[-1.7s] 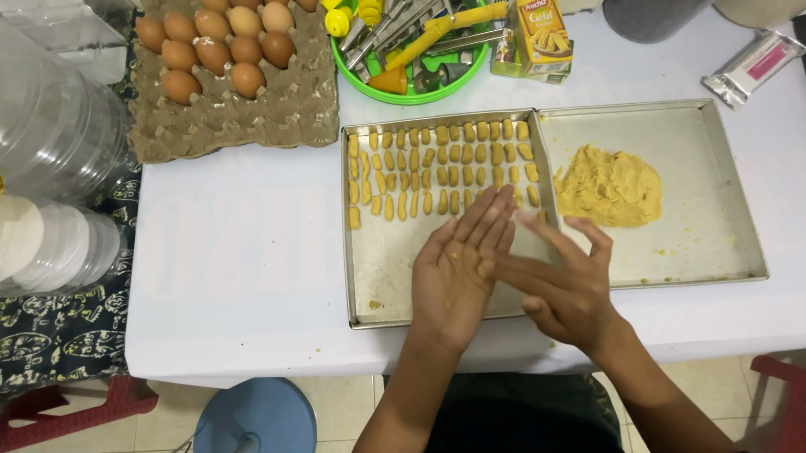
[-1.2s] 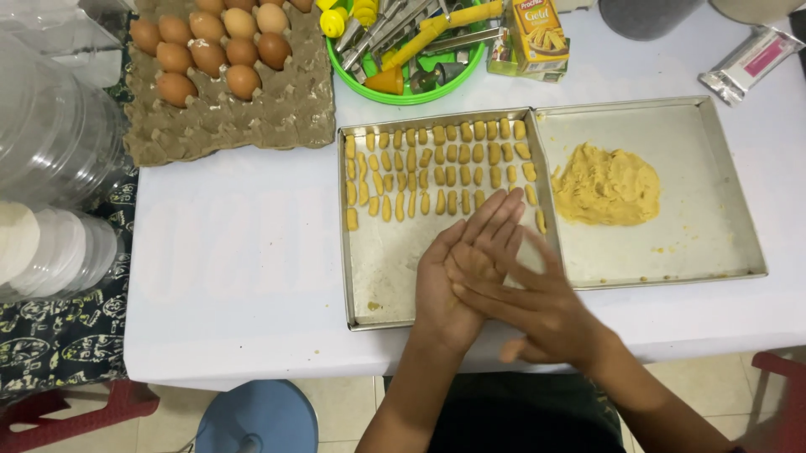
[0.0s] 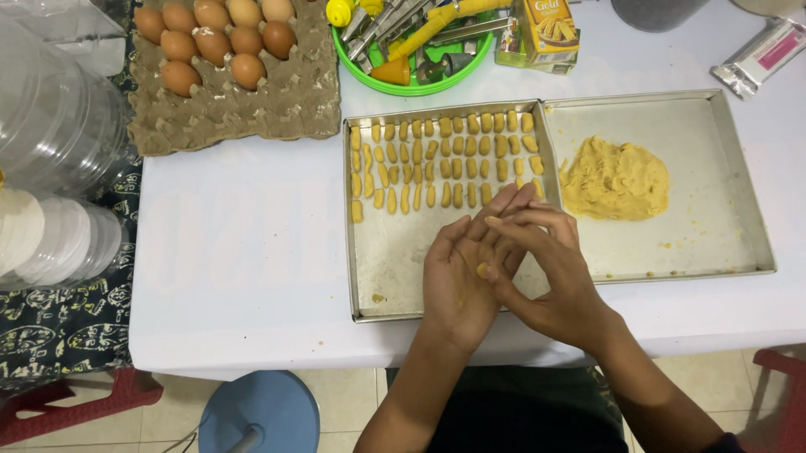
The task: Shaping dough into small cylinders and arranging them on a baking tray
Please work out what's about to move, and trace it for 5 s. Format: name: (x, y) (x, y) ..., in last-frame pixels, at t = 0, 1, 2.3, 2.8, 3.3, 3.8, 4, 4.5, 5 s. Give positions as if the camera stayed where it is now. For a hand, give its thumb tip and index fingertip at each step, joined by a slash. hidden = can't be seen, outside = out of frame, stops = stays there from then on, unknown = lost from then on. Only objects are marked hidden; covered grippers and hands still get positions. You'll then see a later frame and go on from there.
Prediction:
small yellow dough piece: (484, 269) (475, 253) hidden hidden (474, 258) (481, 266) (483, 268) (492, 271) (513, 244)
left hand: (468, 219)/(512, 187) (463, 214)/(501, 183) (467, 210)/(501, 180) (470, 213)/(507, 185) (461, 210)/(512, 187) (466, 214)/(523, 203) (469, 217)/(528, 206) (474, 218)/(533, 210) (460, 218)/(516, 202)
right hand: (488, 268)/(493, 215) (495, 304)/(477, 246) (502, 300)/(484, 233) (495, 337)/(479, 247) (505, 278)/(506, 252) (496, 275)/(485, 254) (497, 275)/(484, 255) (498, 282)/(497, 262) (518, 269)/(519, 229)

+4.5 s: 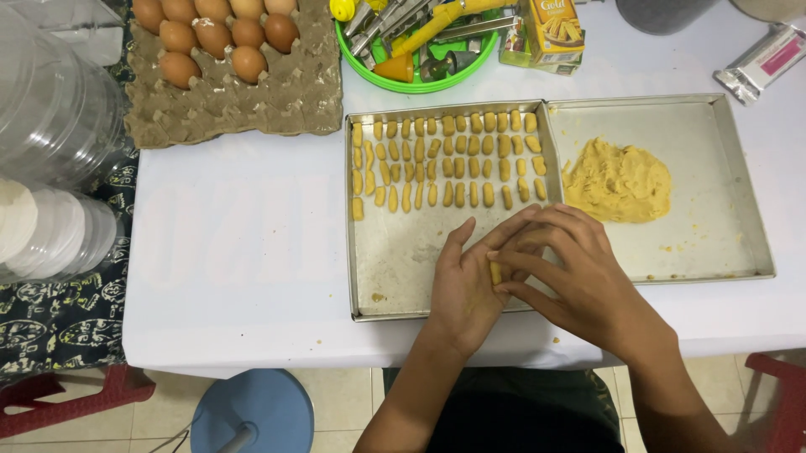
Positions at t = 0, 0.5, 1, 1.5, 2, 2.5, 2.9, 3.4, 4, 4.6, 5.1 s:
small yellow dough piece: (495, 272) (517, 245) (537, 211) stops
small yellow dough piece: hidden hidden hidden hidden hidden hidden hidden hidden (650, 184) (631, 180) (612, 173)
left hand: (477, 218)/(536, 211) (463, 217)/(519, 202) (423, 226)/(459, 194) (432, 222)/(476, 194) (432, 221)/(477, 194) (412, 214)/(453, 184) (407, 203)/(448, 175) (408, 192)/(449, 163) (396, 160)/(446, 143) (430, 136)/(480, 132) (441, 141)/(495, 143)
right hand: (501, 283)/(499, 262) (521, 270)/(523, 229) (539, 230)/(540, 198) (538, 225)/(536, 195) (538, 224)/(535, 199) (643, 190)/(649, 166) (645, 208)/(654, 170) (647, 206)/(651, 189) (653, 193)/(657, 181) (628, 187)/(654, 172) (606, 182)/(618, 164)

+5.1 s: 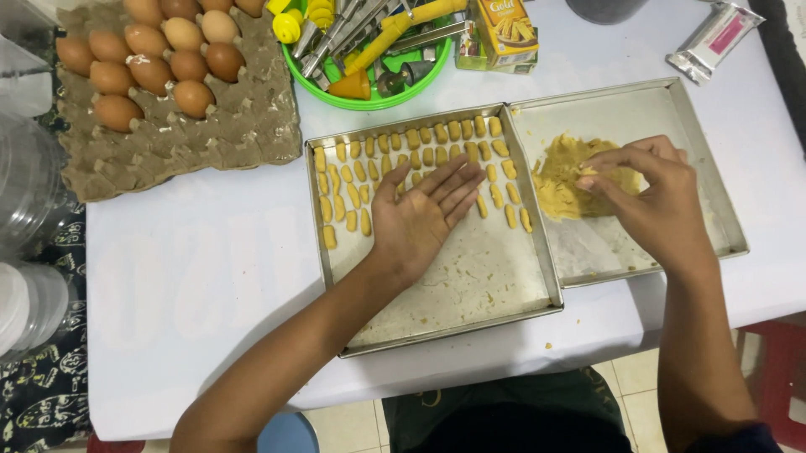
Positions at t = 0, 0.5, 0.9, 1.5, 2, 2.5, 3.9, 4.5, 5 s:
small yellow dough piece: (587, 175) (471, 215) (431, 226) (433, 219) (437, 220) (437, 222) hidden (433, 207) (435, 209)
left hand: (410, 164)/(466, 158) (416, 171)/(473, 167) (413, 171)/(476, 167) (416, 173)/(475, 169) (417, 173)/(476, 172) (420, 177)/(466, 183) (426, 178)/(477, 170) (425, 179)/(463, 176) (420, 177)/(470, 164)
right hand: (582, 184)/(591, 164) (480, 216)/(484, 199) (441, 216)/(430, 223) (456, 214)/(443, 211) (456, 214)/(450, 205) (452, 221)/(442, 207) (455, 282)/(428, 204) (461, 263)/(428, 177) (484, 280)/(436, 215)

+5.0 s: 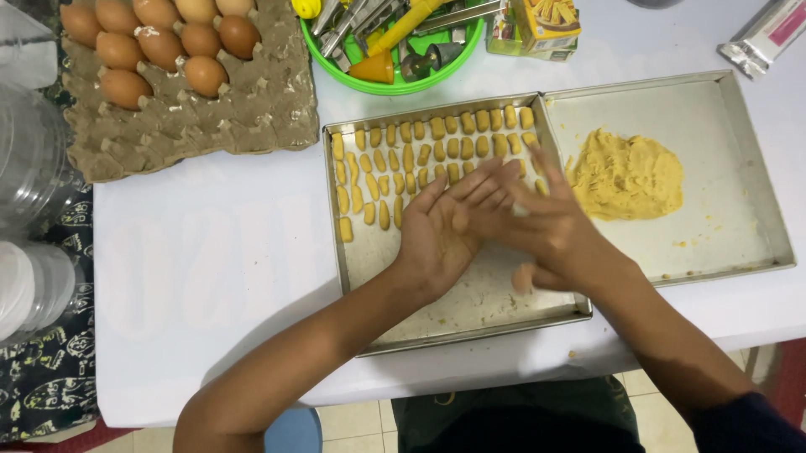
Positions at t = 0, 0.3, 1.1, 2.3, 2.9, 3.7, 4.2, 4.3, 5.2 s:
small yellow dough piece: (460, 207) (460, 208) (446, 218) (467, 226) (552, 168) (525, 222) stops
left hand: (445, 171)/(499, 159) (440, 173)/(484, 157) (440, 174)/(481, 158) (450, 168)/(504, 163) (412, 167)/(464, 152) (416, 166)/(477, 160) stops
right hand: (516, 290)/(462, 214) (496, 286)/(453, 208) (474, 279)/(450, 210) (465, 246)/(466, 211) (549, 181)/(546, 156) (529, 230)/(520, 217) (529, 246)/(518, 204) (530, 241)/(518, 205) (551, 192)/(540, 168)

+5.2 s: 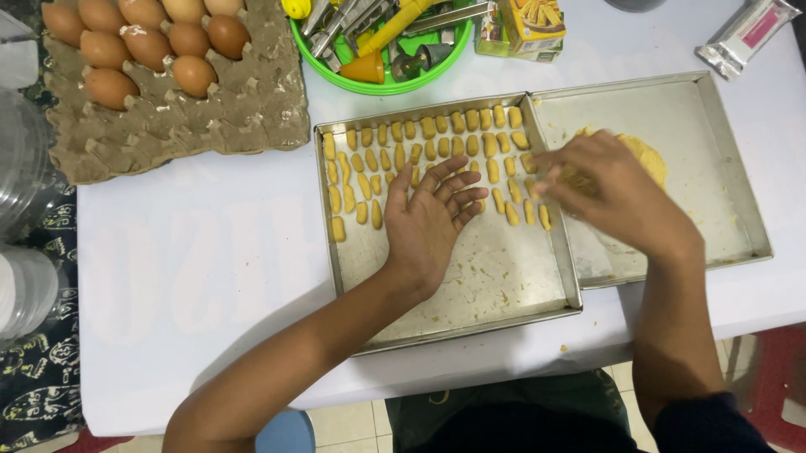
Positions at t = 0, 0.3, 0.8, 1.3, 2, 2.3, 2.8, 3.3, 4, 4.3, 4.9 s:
small yellow dough piece: hidden hidden hidden (608, 179) (606, 173) (595, 182) (496, 193) (463, 228) (467, 223) (463, 221) (451, 213)
left hand: (408, 165)/(464, 161) (409, 168)/(464, 164) (409, 168)/(462, 165) (393, 166)/(460, 162) (392, 166)/(460, 161) (394, 166)/(460, 161) (403, 164)/(475, 161) (417, 164)/(506, 170) (420, 162)/(511, 169) (416, 163)/(504, 172) (396, 164)/(485, 162)
right hand: (539, 189)/(528, 167) (599, 162)/(604, 154) (603, 201)/(617, 169) (614, 186)/(621, 165) (614, 182)/(610, 170) (601, 192)/(597, 178) (514, 221)/(504, 205) (474, 224)/(470, 219) (477, 223)/(473, 216) (485, 220)/(476, 203) (514, 199)/(515, 180)

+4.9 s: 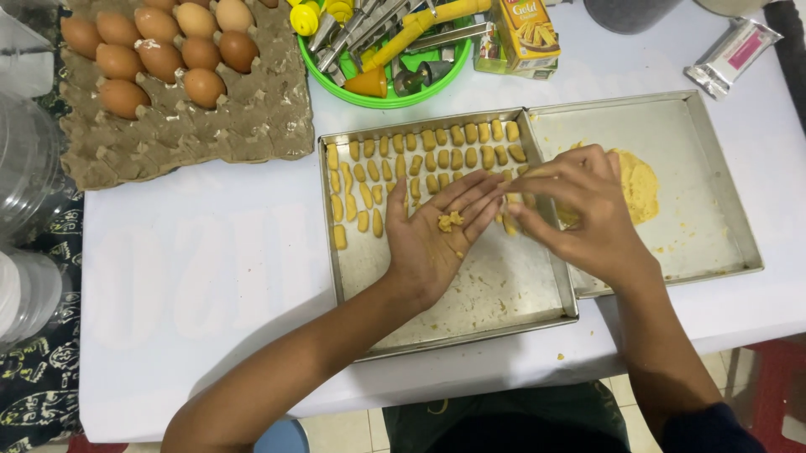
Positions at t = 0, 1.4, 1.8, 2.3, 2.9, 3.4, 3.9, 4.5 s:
left hand: (397, 173)/(482, 173) (398, 170)/(491, 172) (399, 170)/(496, 176) (410, 172)/(493, 178) (415, 174)/(496, 181) (402, 175)/(487, 175) (390, 176)/(466, 165) (380, 178)/(458, 166)
right hand: (510, 208)/(511, 190) (444, 314)/(432, 258) (472, 314)/(446, 257) (472, 266)/(458, 192) (495, 261)/(463, 196) (488, 333)/(436, 257) (466, 315)/(440, 223) (473, 335)/(424, 252)

